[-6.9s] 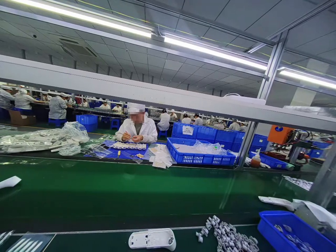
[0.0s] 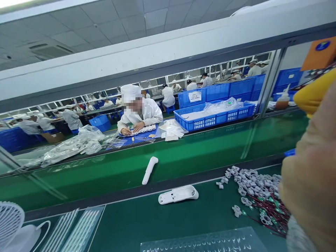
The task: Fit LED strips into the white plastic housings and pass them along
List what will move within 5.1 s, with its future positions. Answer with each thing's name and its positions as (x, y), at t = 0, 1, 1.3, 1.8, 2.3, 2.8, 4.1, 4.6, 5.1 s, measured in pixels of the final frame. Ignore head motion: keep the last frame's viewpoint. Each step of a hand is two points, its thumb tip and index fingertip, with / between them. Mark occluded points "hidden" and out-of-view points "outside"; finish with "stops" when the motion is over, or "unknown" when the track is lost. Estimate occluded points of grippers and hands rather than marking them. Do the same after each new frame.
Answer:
white plastic housing: (178, 195) (181, 207) (185, 234) (183, 234) (179, 233) (170, 235) (174, 172) (178, 174) (178, 174)
white plastic housing: (150, 170) (150, 170) (150, 170) (150, 170) (150, 170) (150, 170) (150, 170) (207, 159) (145, 198)

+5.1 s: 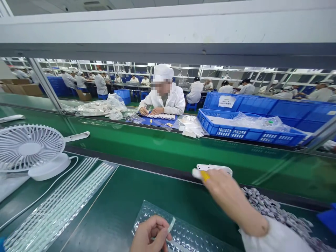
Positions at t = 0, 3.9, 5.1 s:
white plastic housing: (202, 175) (190, 203) (190, 203)
pale green LED strip: (171, 226) (149, 234) (154, 220)
left hand: (170, 221)/(170, 229) (150, 201)/(158, 191) (148, 196)/(159, 203)

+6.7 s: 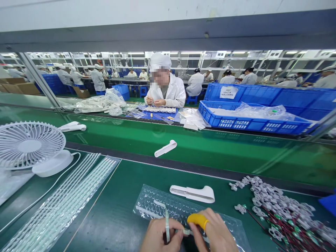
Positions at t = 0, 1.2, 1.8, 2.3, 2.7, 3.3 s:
white plastic housing: (193, 193) (189, 226) (187, 221) (188, 222) (189, 221) (188, 216)
pale green LED strip: (167, 223) (169, 211) (163, 208) (162, 206) (162, 206) (159, 207)
left hand: (183, 229)/(185, 238) (177, 235)/(180, 212) (181, 212)/(178, 218) (179, 214)/(178, 220) (178, 216)/(178, 220) (178, 212)/(176, 213)
right hand: (195, 218)/(192, 220) (194, 184)/(193, 199) (203, 206)/(202, 212) (216, 213)/(199, 214) (213, 218)/(201, 199) (211, 214)/(200, 199)

